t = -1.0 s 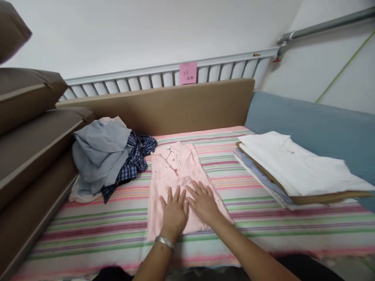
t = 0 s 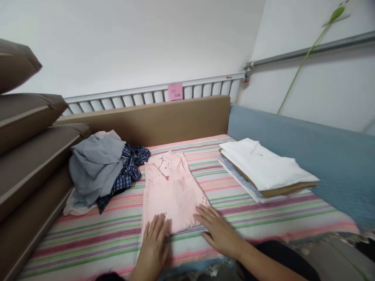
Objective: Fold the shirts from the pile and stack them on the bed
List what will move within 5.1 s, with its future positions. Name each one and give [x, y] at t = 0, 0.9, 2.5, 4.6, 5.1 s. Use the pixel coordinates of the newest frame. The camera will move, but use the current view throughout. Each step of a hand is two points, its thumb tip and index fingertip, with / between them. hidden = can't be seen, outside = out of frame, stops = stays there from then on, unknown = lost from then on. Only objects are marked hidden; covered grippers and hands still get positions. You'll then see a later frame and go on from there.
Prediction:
pink shirt: [172, 195] [179, 210] [179, 210] [178, 203] [177, 187]
left hand: [160, 239]/[169, 220] [176, 256]/[173, 226] [144, 259]/[161, 243] [159, 182]/[156, 182] [148, 211]/[154, 208]
right hand: [203, 230]/[193, 215] [213, 237]/[205, 219] [226, 230]/[208, 225] [184, 175]/[187, 173] [206, 190]/[202, 191]

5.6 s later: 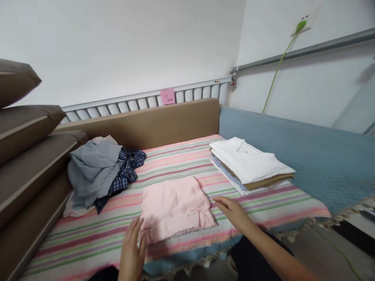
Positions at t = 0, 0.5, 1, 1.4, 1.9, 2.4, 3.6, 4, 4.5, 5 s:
left hand: [144, 233]/[143, 219] [141, 208]/[139, 206] [163, 197]/[162, 189] [163, 199]/[158, 190] [161, 199]/[157, 191] [144, 236]/[145, 224] [172, 249]/[168, 225] [173, 249]/[168, 226] [173, 247]/[166, 226] [159, 235]/[156, 219]
right hand: [217, 201]/[212, 199] [203, 197]/[199, 191] [190, 191]/[189, 185] [183, 199]/[182, 189] [188, 199]/[187, 189] [205, 213]/[203, 203] [186, 233]/[184, 215] [194, 237]/[189, 221] [187, 228]/[185, 217] [205, 214]/[200, 208]

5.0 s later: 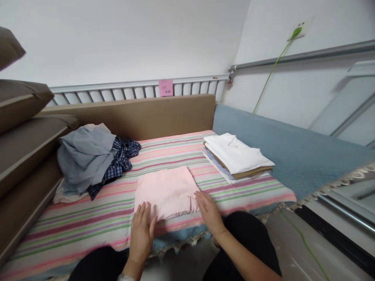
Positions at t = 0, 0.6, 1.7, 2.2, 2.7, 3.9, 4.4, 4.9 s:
pink shirt: [166, 194] [167, 194] [167, 197] [169, 180] [220, 138] [238, 152] stops
left hand: [154, 218]/[151, 204] [158, 213]/[155, 199] [138, 199]/[134, 201] unknown
right hand: [197, 198]/[193, 193] [196, 189]/[195, 185] [192, 184]/[194, 189] [187, 186]/[186, 182] [253, 138]/[247, 135] [263, 154]/[259, 161] [254, 153]/[249, 154] [227, 156]/[223, 155]

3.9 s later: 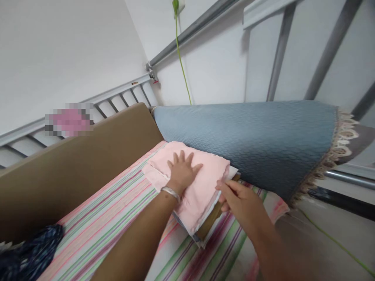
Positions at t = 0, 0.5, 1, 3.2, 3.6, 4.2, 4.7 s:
left hand: [199, 164]/[190, 153] [204, 165]/[196, 155] outside unknown
right hand: [214, 183]/[215, 195] [204, 184]/[200, 181] [165, 218]/[165, 209] outside outside unknown

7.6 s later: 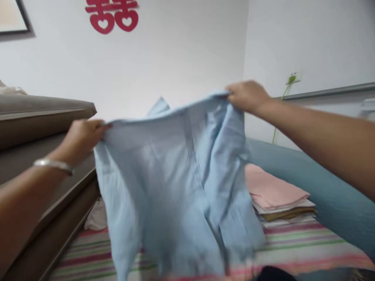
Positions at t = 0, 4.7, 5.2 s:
light blue shirt: [179, 183] [158, 157] [175, 192]
left hand: [108, 129]/[103, 133] [73, 114]/[76, 113] [98, 192]/[103, 189]
right hand: [266, 58]/[235, 86] [273, 78]/[249, 84] unknown

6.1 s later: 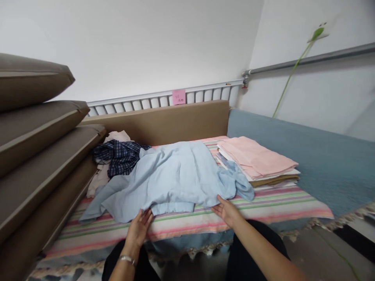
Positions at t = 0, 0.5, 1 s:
light blue shirt: [173, 178] [175, 177] [172, 187]
left hand: [142, 210]/[142, 210] [155, 207]/[153, 212] [151, 222]/[149, 226]
right hand: [215, 194]/[217, 196] [201, 199]/[205, 201] [210, 208]/[214, 211]

